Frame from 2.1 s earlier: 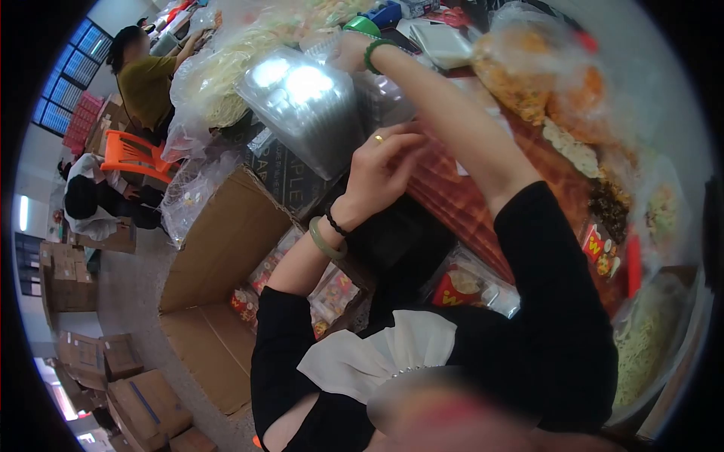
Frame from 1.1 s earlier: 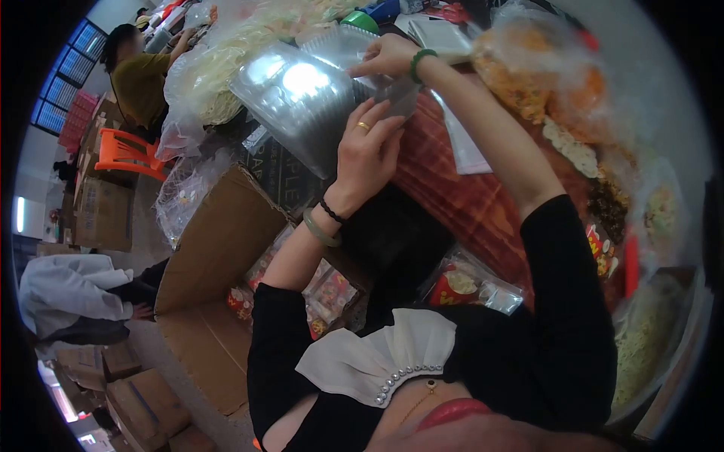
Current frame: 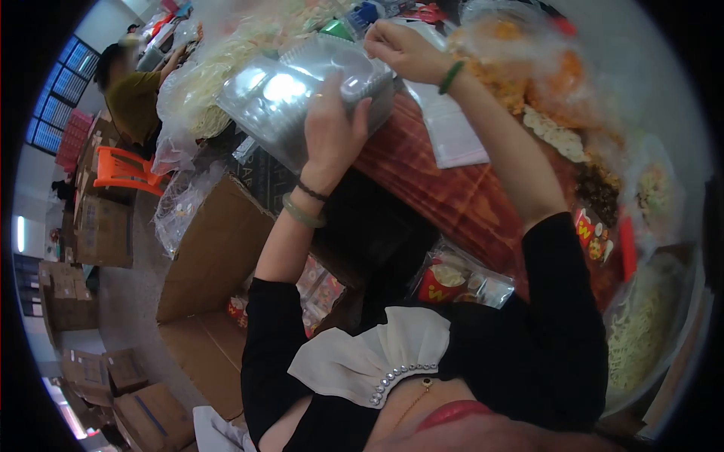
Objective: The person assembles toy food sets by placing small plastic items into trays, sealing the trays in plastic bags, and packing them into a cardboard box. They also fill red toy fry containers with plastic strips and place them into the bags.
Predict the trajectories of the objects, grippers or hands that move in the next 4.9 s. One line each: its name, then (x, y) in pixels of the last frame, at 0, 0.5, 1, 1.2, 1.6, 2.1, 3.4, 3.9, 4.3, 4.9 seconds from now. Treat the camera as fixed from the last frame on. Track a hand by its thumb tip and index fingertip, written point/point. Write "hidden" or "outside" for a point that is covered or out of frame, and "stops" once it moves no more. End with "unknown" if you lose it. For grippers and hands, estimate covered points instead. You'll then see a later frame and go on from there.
clear plastic lid: (339, 70) (577, 197) (591, 233) (587, 236) (561, 238) (562, 244) (509, 182) (507, 170) (496, 161) (503, 178)
tray filled with toy food: (593, 235) (593, 235) (590, 236) (586, 237) (562, 241) (563, 247) (509, 184) (507, 172) (495, 162) (502, 179)
left hand: (365, 103)/(343, 71) (551, 173)/(553, 172) (561, 206)/(556, 186) (496, 168)/(496, 145) (481, 161)/(479, 150) (466, 138)/(463, 129) (479, 147)/(478, 139) (482, 154)/(491, 147) (486, 170)/(491, 165) (496, 172)/(509, 165)
right hand: (362, 53)/(368, 48) (592, 236)/(608, 189) (590, 260)/(606, 217) (584, 264)/(600, 222) (554, 265)/(571, 219) (553, 269)/(571, 226) (517, 204)/(511, 162) (515, 190)/(507, 139) (490, 182)/(506, 143) (519, 216)/(517, 186)

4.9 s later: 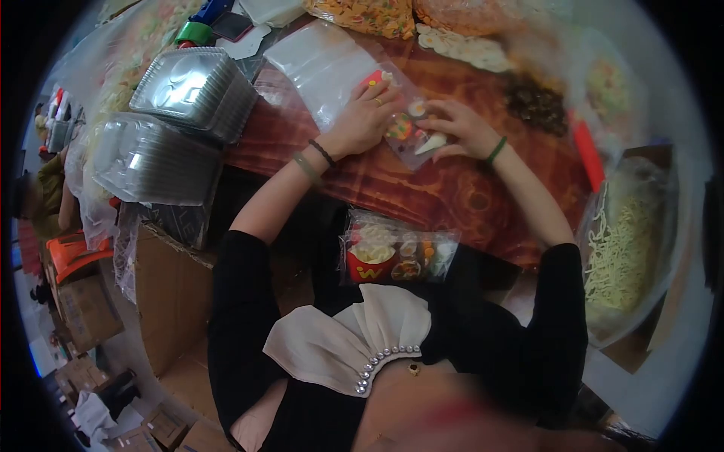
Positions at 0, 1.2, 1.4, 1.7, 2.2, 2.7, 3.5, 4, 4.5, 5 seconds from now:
tray filled with toy food: (402, 120) (411, 249) (412, 249) (414, 243) (429, 249) (430, 255) (409, 270) (397, 285) (375, 301) (386, 291)
clear plastic bag: (337, 77) (411, 255) (412, 255) (415, 249) (435, 260) (438, 268) (412, 287) (392, 291) (350, 319) (370, 306)
stack of bagged toy food sets: (398, 251) (398, 251) (398, 251) (398, 251) (398, 251) (398, 251) (403, 262) (404, 266) (377, 269) (383, 270)
left hand: (391, 115)/(405, 101) (378, 163)/(390, 162) (383, 172)/(396, 168) (386, 178)/(398, 173) (408, 214)/(411, 195) (416, 234)/(418, 204) (365, 272)/(316, 223) (379, 275)/(337, 231) (361, 310)/(311, 275) (336, 288)/(306, 265)
right hand: (436, 156)/(422, 123) (384, 167)/(384, 156) (384, 169)/(380, 159) (412, 141)/(411, 136) (466, 204)/(461, 192) (486, 213)/(482, 210) (447, 286)/(448, 270) (535, 309)/(544, 292) (391, 297)/(382, 235) (397, 284)/(396, 247)

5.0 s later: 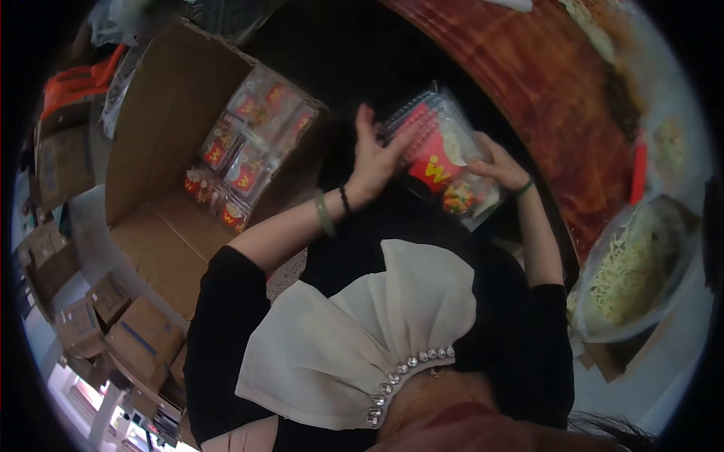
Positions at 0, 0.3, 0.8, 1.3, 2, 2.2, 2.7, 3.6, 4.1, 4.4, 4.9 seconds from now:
tray filled with toy food: (450, 172) (452, 173) (374, 79) (177, 137) (253, 89) (242, 87) hidden hidden hidden hidden hidden
clear plastic bag: (450, 169) (452, 171) (374, 79) (177, 137) (253, 89) (242, 87) hidden hidden hidden hidden hidden
stack of bagged toy food sets: (439, 156) (441, 156) (393, 69) (193, 136) (261, 96) (251, 95) hidden hidden hidden hidden hidden
left hand: (411, 135)/(362, 109) (430, 178)/(403, 142) (330, 109)/(354, 31) (166, 133)/(177, 113) (254, 87)/(253, 82) (241, 82)/(235, 67) outside unknown
right hand: (469, 167)/(466, 138) (472, 158)/(460, 133) (448, 66)/(398, 17) (303, 46)/(290, 2) (381, 53)/(389, 18) (375, 52)/(374, 16) unknown

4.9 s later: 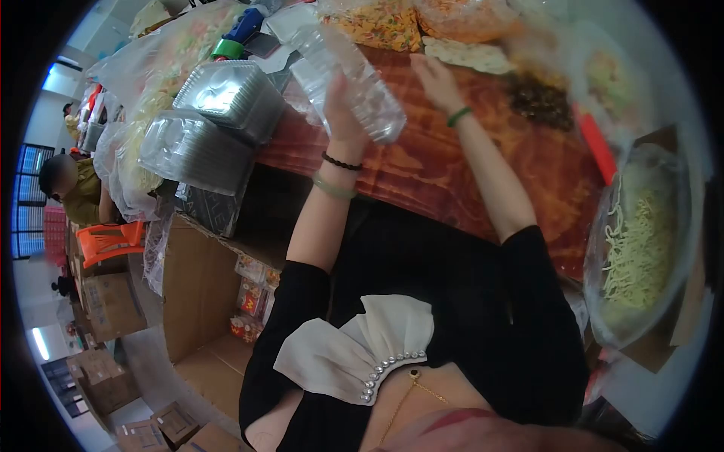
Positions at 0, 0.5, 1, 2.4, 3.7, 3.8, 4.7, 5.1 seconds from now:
small stack of clear trays: (348, 81) (419, 109) (407, 145) (466, 138) (462, 160) (484, 164) (527, 184) (546, 234)
clear molded tray: hidden (426, 111) (460, 116) hidden hidden hidden hidden (451, 94)
clear molded tray: hidden hidden hidden (462, 142) (418, 161) stops
clear molded tray: hidden hidden hidden hidden (473, 160) (493, 167) (579, 255) (558, 218)
left hand: (329, 74)/(355, 61) (421, 108)/(420, 85) (402, 146)/(416, 128) (463, 131)/(478, 130) (454, 183)/(484, 138) (477, 182)/(508, 147) (535, 188)/(549, 157) (559, 270)/(567, 224)
right hand: (401, 66)/(403, 59) (444, 131)/(436, 132) (476, 88)/(480, 91) (500, 169)/(494, 164) (481, 212)/(471, 208) (500, 214)/(489, 210) (604, 238)/(600, 242) (568, 192)/(573, 184)

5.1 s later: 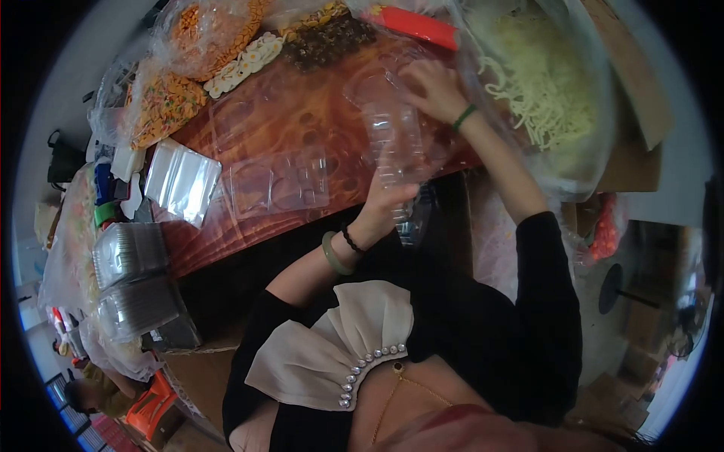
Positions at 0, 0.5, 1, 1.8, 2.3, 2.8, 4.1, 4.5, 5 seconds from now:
small stack of clear trays: (396, 158) (314, 121) (93, 303) (108, 299) hidden hidden hidden hidden hidden
clear molded tray: (419, 124) (401, 146) stops
red toy fry container: hidden hidden hidden hidden hidden (453, 34) (509, 88) (521, 96) (524, 93)
left hand: (415, 190)/(406, 131) (309, 131)/(296, 89) (82, 314)/(80, 300) (80, 295)/(69, 302) (391, 36)/(389, 2) (456, 53)/(465, 25) (512, 89)/(512, 87) (523, 100)/(521, 96) (526, 97)/(524, 92)
right hand: (405, 94)/(405, 83) (366, 65)/(366, 50) (104, 280)/(87, 285) (124, 287)/(107, 275) (457, 51)/(461, 49) (464, 44)/(464, 44) (543, 104)/(555, 96) (542, 96)/(552, 87) (545, 93)/(555, 92)

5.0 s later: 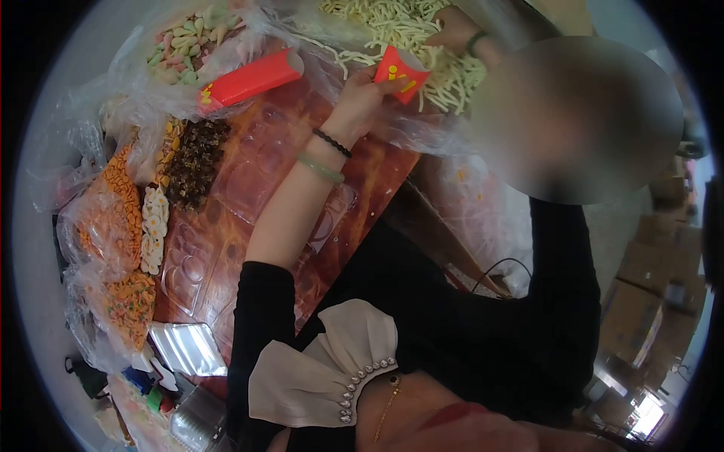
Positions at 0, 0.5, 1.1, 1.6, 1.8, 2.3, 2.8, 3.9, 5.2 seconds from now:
red toy fry container: (400, 73) (395, 57) (383, 53) (374, 53) (374, 55) (359, 51) (339, 75) (231, 185) (232, 174)
red toy fry container: hidden hidden hidden hidden hidden hidden hidden (254, 82) (345, 56)
stack of red fry containers: (252, 79) (252, 79) (252, 79) (252, 79) (252, 79) (252, 79) (252, 79) (225, 94) (252, 80)
bunch of pale yellow plastic strips: (430, 34) (414, 24) (396, 24) (378, 34) (376, 40) (370, 33) (340, 58) (223, 175) hidden
left hand: (404, 79)/(400, 70) (401, 60)/(393, 51) (394, 58)/(383, 45) (387, 58)/(376, 44) (385, 61)/(372, 44) (366, 56)/(359, 39) (353, 81)/(339, 63) (242, 183)/(197, 157) (345, 60)/(347, 55)
right hand: (425, 44)/(434, 34) (414, 37)/(415, 21) (397, 36)/(390, 23) (387, 38)/(378, 31) (381, 47)/(373, 41) (389, 46)/(396, 32) (357, 62)/(348, 51) (254, 101)/(257, 88) (416, 72)/(436, 49)

